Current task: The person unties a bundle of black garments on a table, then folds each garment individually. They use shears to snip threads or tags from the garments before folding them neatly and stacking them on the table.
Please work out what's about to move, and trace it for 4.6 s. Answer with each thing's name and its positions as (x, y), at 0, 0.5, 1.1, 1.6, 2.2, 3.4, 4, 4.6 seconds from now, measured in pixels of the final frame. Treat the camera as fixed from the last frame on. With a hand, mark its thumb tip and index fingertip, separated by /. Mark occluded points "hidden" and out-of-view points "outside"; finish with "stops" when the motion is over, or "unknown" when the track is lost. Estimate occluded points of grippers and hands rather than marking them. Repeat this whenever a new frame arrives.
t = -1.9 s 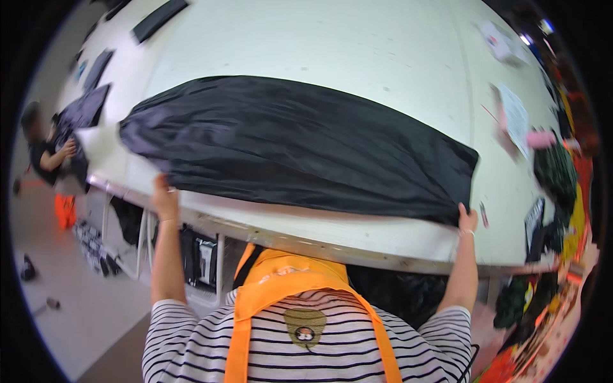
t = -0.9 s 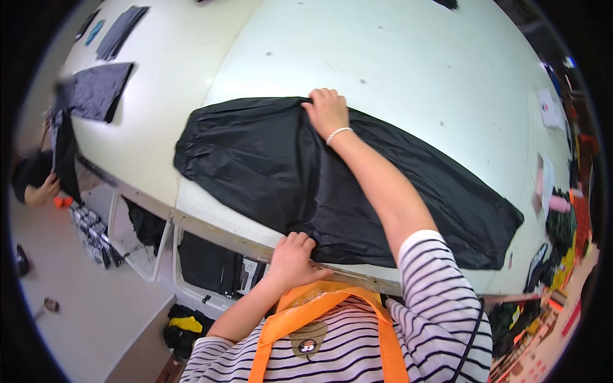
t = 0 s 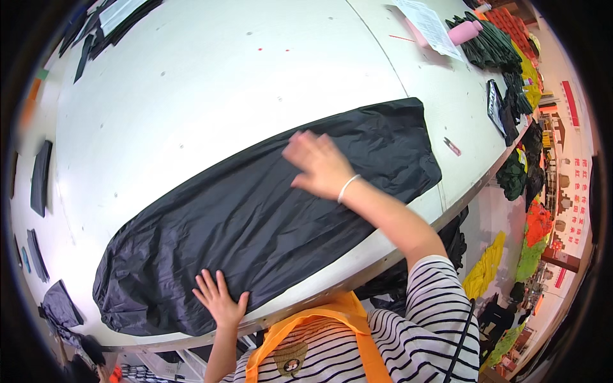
black pants: (273, 220) (273, 220) (273, 220) (216, 194) (242, 246) (193, 276) (172, 292) (216, 280)
left hand: (245, 292)/(216, 272) (245, 292)/(216, 272) (160, 323)/(149, 302) (154, 309)/(146, 286) (171, 341)/(171, 332) (142, 339)/(120, 324) (99, 330)/(107, 329) (179, 302)/(159, 290)
right hand: (302, 176)/(296, 147) (368, 159)/(369, 134) (406, 195)/(386, 183) (392, 172)/(370, 157) (411, 192)/(402, 191) (192, 300)/(173, 288) (193, 302)/(174, 288) (192, 307)/(173, 294)

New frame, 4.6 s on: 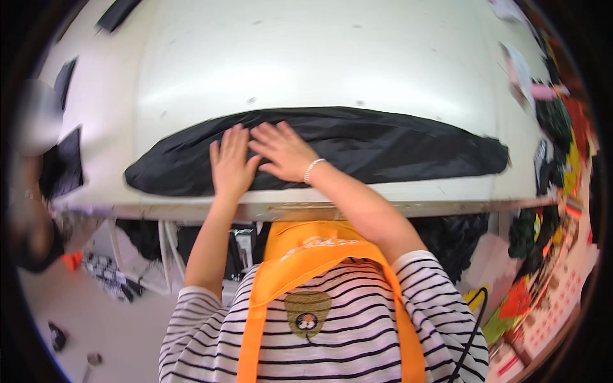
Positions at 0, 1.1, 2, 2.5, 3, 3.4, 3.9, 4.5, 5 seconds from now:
black pants: (321, 144) (407, 152) (397, 154) (412, 152) (436, 167) (438, 154) (399, 150) (328, 132) (251, 144)
left hand: (250, 157)/(239, 131) (233, 142)/(217, 126) (251, 138)/(236, 119) (365, 138)/(370, 124) (356, 181)/(365, 175) (361, 144)/(369, 138) (390, 151)/(394, 128) (388, 117)/(382, 102) (143, 167)/(156, 164)
right hand: (266, 166)/(255, 140) (491, 149)/(492, 148) (494, 176)/(499, 175) (489, 160)/(489, 144) (494, 210)/(497, 202) (501, 180)/(503, 173) (459, 182)/(454, 182) (517, 101)/(516, 102) (232, 207)/(220, 201)

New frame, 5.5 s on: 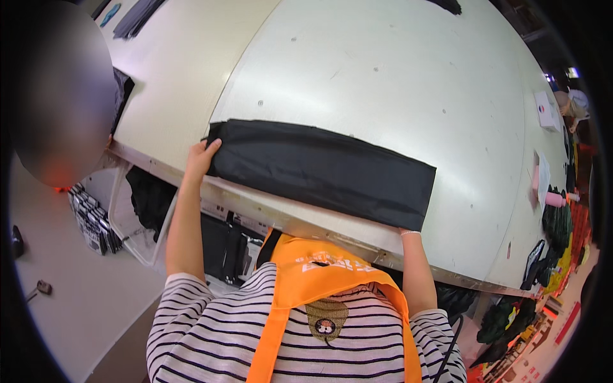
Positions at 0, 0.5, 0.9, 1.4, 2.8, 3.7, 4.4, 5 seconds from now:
black pants: (321, 170) (316, 170) (323, 169) (321, 164) (350, 167) (295, 68) (273, 50) (273, 50)
left hand: (218, 143)/(217, 150) (222, 125)/(212, 137) (255, 141)/(245, 114) (313, 153)/(306, 124) (360, 211)/(359, 221) (281, 73)/(268, 51) (265, 59)/(253, 47) (260, 55)/(246, 39)
right hand: (394, 195)/(400, 183) (391, 225)/(397, 206) (400, 207)/(411, 186) (417, 189)/(419, 188) (400, 163)/(403, 165) (315, 81)/(325, 70) outside outside

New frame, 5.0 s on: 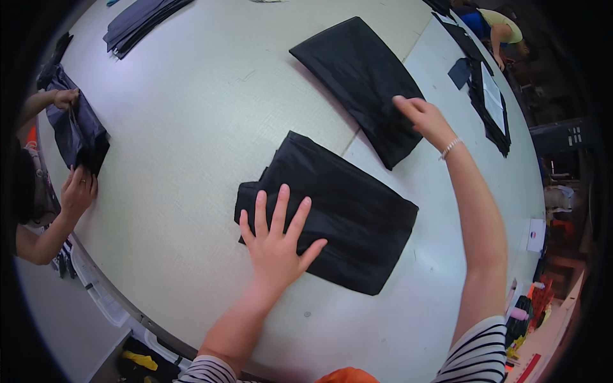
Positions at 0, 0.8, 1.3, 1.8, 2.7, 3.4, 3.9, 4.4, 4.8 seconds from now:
folded black garment: (364, 86) (379, 58) (343, 222) (359, 226) (341, 217) stops
black pants: hidden hidden hidden hidden hidden outside outside outside (455, 363)
left hand: (320, 239)/(308, 202) (315, 229)/(308, 191) (254, 200)/(250, 171) (211, 228)/(212, 197) (402, 381)/(418, 372) outside outside outside outside
right hand: (394, 110)/(410, 111) (421, 69)/(410, 60) (388, 246)/(383, 228) (342, 270)/(367, 257) outside outside outside unknown

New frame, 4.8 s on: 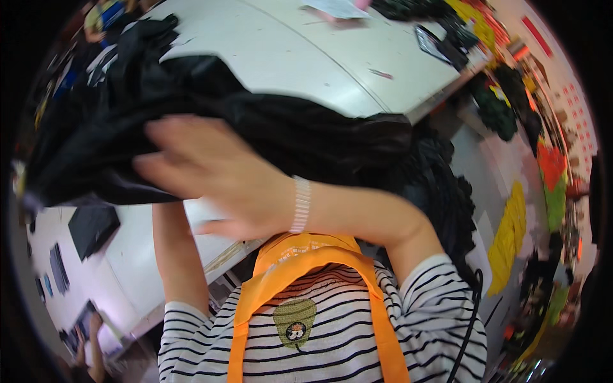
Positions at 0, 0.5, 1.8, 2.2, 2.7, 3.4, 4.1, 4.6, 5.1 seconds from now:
black pants: (230, 120) (212, 207) (204, 215) (175, 248) (235, 196) (235, 196) (217, 220) (209, 234) (192, 230)
pink thread snips: (381, 74) (381, 74) (381, 74) (381, 74) (381, 74) (384, 80) (277, 128) (154, 214) (132, 200)
left hand: (164, 136)/(192, 111) (124, 250)/(123, 235) (158, 301)/(165, 294) (79, 319)/(75, 301) (205, 229)/(179, 219) (157, 250)/(150, 255) (174, 233)/(164, 230) (134, 233)/(141, 234) (116, 225)/(120, 220)
right hand: (215, 230)/(173, 164) (326, 203)/(315, 199) (324, 148)/(306, 122) (343, 118)/(336, 121) (314, 128)/(309, 108) (392, 80)/(391, 80) (164, 172)/(160, 168) (158, 209)/(150, 210) (136, 208)/(135, 208)

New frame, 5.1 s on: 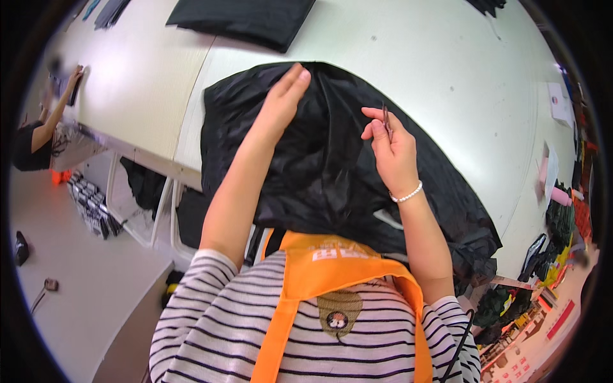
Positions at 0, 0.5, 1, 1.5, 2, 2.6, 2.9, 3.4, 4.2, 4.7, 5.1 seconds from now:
black pants: (340, 168) (346, 163) (367, 167) (390, 158) (392, 160) (393, 161) (395, 158) (393, 158) (389, 157) (348, 145) (347, 154)
pink thread snips: (386, 121) (362, 210) (346, 290) (385, 258) (376, 284) (390, 277) (382, 293) (373, 297) (367, 298) hidden hidden
left hand: (301, 80)/(301, 70) (257, 221)/(272, 211) (280, 223)/(284, 210) (324, 197)/(319, 200) (328, 210)/(327, 208) (328, 215)/(325, 207) (329, 215)/(326, 207) (331, 218)/(329, 209) (330, 216)/(326, 213) (276, 221)/(280, 217) (234, 223)/(213, 223)
right hand: (373, 128)/(367, 121) (354, 204)/(345, 201) (338, 244)/(336, 237) (360, 215)/(357, 215) (344, 216)/(343, 204) (371, 212)/(375, 197) (368, 228)/(372, 217) (359, 227)/(363, 217) (353, 228)/(358, 216) (382, 133)/(391, 118) (393, 122)/(395, 112)

